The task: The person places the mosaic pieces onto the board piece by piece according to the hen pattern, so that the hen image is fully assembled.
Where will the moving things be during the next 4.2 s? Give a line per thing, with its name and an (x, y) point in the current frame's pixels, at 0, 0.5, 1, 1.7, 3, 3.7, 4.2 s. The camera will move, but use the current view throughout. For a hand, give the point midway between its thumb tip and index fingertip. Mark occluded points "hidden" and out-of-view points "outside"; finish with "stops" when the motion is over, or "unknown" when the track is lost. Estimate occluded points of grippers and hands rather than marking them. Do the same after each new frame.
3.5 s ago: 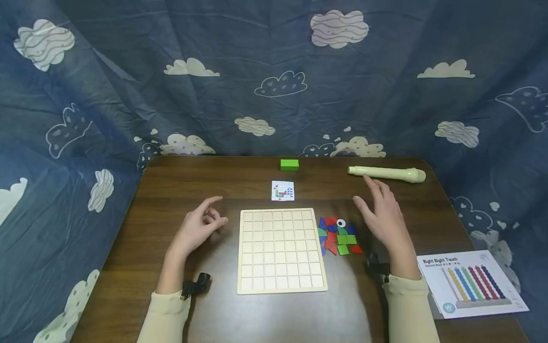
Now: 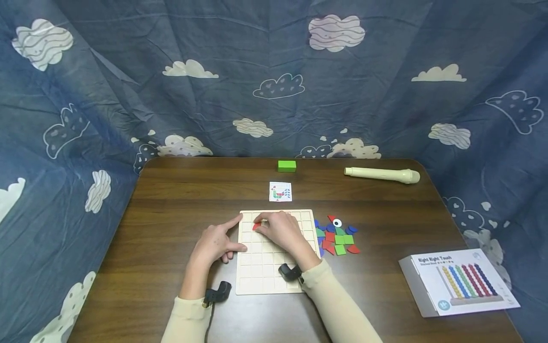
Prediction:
red triangle tile: (331, 218) (332, 218) (332, 218) (326, 217) (271, 219) (247, 237) (246, 236)
right hand: (262, 224) (306, 207) (339, 216) (334, 216) (280, 220) (256, 235) (255, 234)

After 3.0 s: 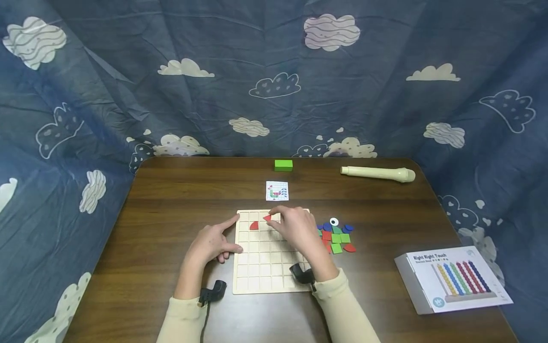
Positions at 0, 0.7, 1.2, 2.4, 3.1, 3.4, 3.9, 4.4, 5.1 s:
red triangle tile: (267, 218) (243, 236) stops
white eye tile: (334, 222) (334, 222) (334, 222) (334, 222) (334, 222) (334, 221) (333, 220) (332, 215) (268, 225)
right hand: (277, 219) (252, 235) (252, 233) (255, 231) (343, 212) (343, 220) (342, 218) (339, 215) (276, 225)

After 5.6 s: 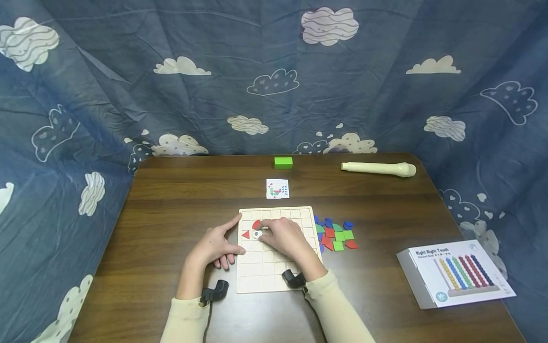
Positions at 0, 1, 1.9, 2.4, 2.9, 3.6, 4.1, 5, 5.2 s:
light green square tile: (340, 235) (340, 235) (340, 235) (340, 235) (340, 235) (342, 236) (342, 234) (266, 241) (260, 244)
right hand: (265, 232) (264, 233) (330, 213) (349, 215) (350, 220) (351, 235) (350, 233) (278, 240) (271, 243)

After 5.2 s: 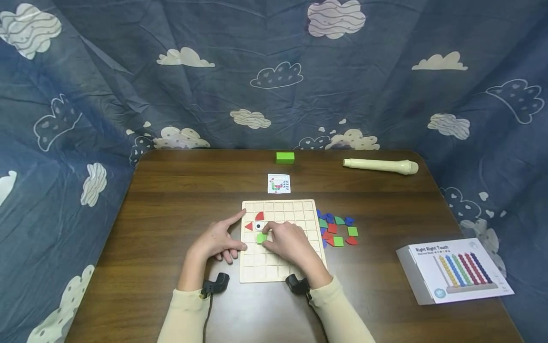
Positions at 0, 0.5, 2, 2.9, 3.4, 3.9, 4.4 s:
light green square tile: (353, 232) (353, 232) (353, 232) (352, 231) (286, 235) (260, 248) (260, 247)
right hand: (271, 237) (269, 235) (362, 228) (361, 231) (296, 236) (270, 248) (270, 247)

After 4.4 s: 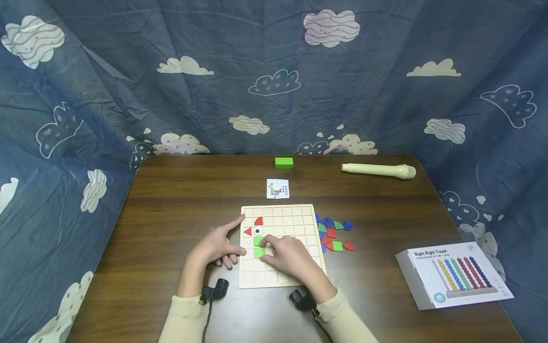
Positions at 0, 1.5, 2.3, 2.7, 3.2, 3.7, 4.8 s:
right hand: (268, 252) (331, 228) (330, 223) (331, 220) (328, 220) (329, 220) (333, 221)

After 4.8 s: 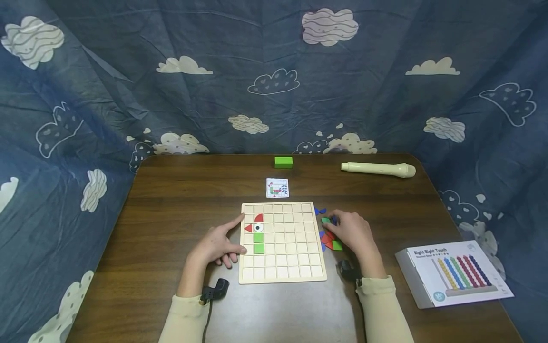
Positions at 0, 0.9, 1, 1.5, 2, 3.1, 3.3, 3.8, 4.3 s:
dark green quarter-circle tile: (325, 221) (261, 258) stops
light green square tile: (337, 245) (337, 245) (337, 245) (337, 245) (337, 245) (337, 245) (337, 245) (337, 245) (286, 253)
right hand: (332, 220) (269, 259) (268, 260) (267, 258) (268, 258) (333, 233) (344, 240) (345, 244) (297, 253)

